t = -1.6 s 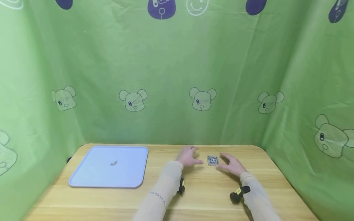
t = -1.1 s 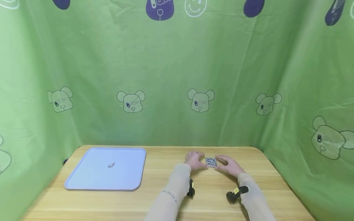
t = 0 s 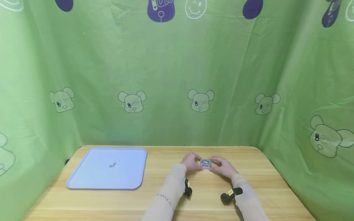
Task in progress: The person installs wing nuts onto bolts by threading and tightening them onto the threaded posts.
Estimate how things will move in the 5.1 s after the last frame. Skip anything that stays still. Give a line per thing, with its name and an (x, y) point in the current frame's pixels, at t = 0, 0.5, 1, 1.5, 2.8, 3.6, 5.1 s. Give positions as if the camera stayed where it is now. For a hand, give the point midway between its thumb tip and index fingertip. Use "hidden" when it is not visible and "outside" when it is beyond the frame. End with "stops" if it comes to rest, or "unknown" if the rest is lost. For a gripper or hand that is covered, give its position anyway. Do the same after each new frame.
square metal fixture block: (205, 164) (195, 168) (185, 173) (176, 178) (172, 181) (171, 182) hidden
left hand: (210, 163) (200, 167) (190, 173) (182, 178) (166, 167) (126, 149) (123, 165)
right hand: (217, 162) (207, 167) (197, 172) (189, 177) (185, 180) (184, 180) unknown

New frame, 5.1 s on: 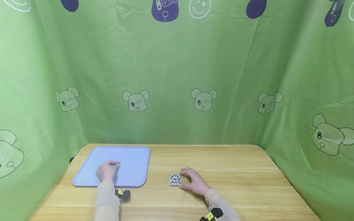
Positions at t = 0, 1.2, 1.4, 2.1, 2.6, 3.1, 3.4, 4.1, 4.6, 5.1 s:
small metal wing nut: (116, 164) (126, 151) (132, 151) (162, 156) (175, 168) (176, 173) stops
left hand: (127, 163) (138, 150) (145, 149) (174, 156) (186, 168) (188, 174) stops

